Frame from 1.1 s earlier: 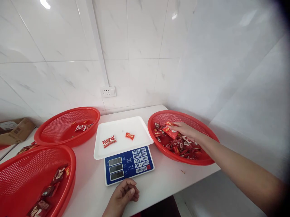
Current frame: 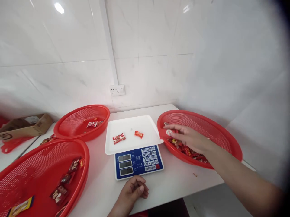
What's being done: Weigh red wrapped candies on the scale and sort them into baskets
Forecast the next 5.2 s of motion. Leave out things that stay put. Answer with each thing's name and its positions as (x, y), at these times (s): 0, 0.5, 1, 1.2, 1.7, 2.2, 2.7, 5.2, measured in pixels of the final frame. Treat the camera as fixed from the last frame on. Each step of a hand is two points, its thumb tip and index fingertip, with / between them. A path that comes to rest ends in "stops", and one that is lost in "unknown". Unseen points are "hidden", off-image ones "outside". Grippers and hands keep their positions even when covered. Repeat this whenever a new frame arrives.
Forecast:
red candy with round white logo: (170, 132) (135, 178) (131, 138) stops
red and gold candy: (174, 142) (153, 189) (152, 177) (151, 183) (146, 184) (142, 186) (142, 160) (119, 139)
left hand: (144, 185)/(145, 183) (137, 175)/(136, 174) (142, 171)/(142, 162) (151, 193)/(150, 184) (145, 189)/(143, 180) (142, 188)/(143, 179) (137, 184)/(140, 183) (143, 185)/(146, 174)
right hand: (169, 134)/(164, 129) (139, 176)/(140, 179) (150, 175)/(145, 166) (148, 183)/(144, 172) (145, 183)/(142, 177) (143, 185)/(138, 183) (141, 159)/(143, 163) (187, 138)/(189, 138)

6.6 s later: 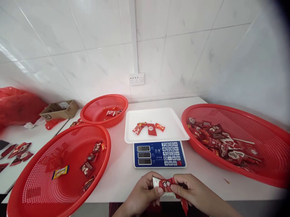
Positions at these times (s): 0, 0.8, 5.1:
red packet with white end: (165, 185) (145, 134) (145, 134)
slim orange-red candy: (184, 206) (169, 181) hidden
left hand: (164, 189)/(164, 181) (157, 184)/(159, 178) unknown
right hand: (168, 183)/(177, 195) (161, 161)/(156, 156) (229, 125)/(234, 128)

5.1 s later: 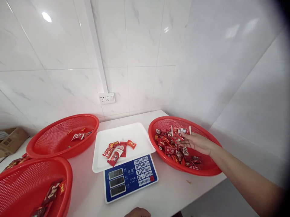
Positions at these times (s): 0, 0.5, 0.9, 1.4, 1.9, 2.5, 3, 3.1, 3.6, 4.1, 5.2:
large red packet with white cartoon: (181, 131) (177, 134) (175, 137) (132, 177) (140, 185) (138, 196) (120, 153) (120, 153) (120, 153) (122, 150) (119, 144)
small red candy: hidden hidden hidden (141, 198) (156, 198) (156, 200) (136, 177) (139, 188) (154, 192) hidden (145, 216)
right hand: (178, 134)/(182, 135) (173, 135)/(178, 137) (172, 135)/(174, 139) (144, 182)/(134, 181) (145, 181)/(145, 187) (144, 186)/(150, 196) (129, 161)/(129, 150) (132, 174)/(131, 159) (144, 194)/(141, 191) (121, 160)/(126, 158) outside/(137, 213)

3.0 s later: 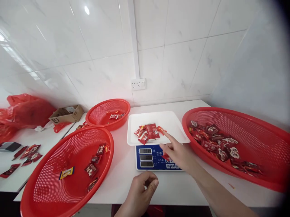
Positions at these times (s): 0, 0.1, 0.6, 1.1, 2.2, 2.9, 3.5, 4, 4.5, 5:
large red packet with white cartoon: (152, 131) (152, 131) (152, 131) (154, 132) (148, 126) stops
small red candy: (166, 157) (169, 167) (185, 175) hidden (173, 189) (166, 186) hidden hidden hidden hidden
left hand: (157, 179)/(158, 185) (158, 181)/(158, 186) (166, 193)/(169, 192) (163, 193)/(167, 193) (167, 194)/(166, 183) (171, 192)/(169, 183) (174, 189)/(173, 186) (173, 189)/(172, 186) (172, 190)/(172, 186) (170, 191)/(173, 187)
right hand: (161, 142)/(160, 133) (163, 153)/(161, 142) (174, 172)/(170, 170) (151, 140)/(155, 140) (171, 190)/(165, 184) (168, 187)/(164, 186) (241, 144)/(237, 142) (245, 156)/(245, 156) unknown

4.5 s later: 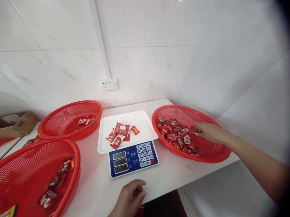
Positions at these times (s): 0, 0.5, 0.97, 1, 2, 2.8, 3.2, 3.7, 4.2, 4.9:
dark red candy with black label: hidden (153, 140) (136, 147) (136, 148) (134, 178) (134, 163) (131, 137) stops
left hand: (145, 190)/(146, 185) (143, 192)/(146, 186) (143, 194)/(146, 187) (143, 193)/(146, 187) (118, 172)/(123, 183) (123, 166)/(123, 156) (125, 177)/(127, 180) (125, 187)/(127, 190) (128, 196)/(131, 195) (119, 156)/(116, 145)

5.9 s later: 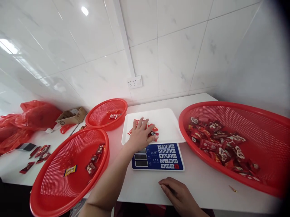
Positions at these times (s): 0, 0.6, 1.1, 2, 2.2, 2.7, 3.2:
red packet with white end: hidden hidden (139, 135) (140, 135) (140, 135) (140, 133) (135, 130)
left hand: (157, 136)/(155, 127) (154, 130)/(152, 123) (137, 135)/(135, 125) (134, 133)/(135, 126) (133, 134)/(134, 126) (142, 132)/(135, 126) (134, 132)/(135, 125)

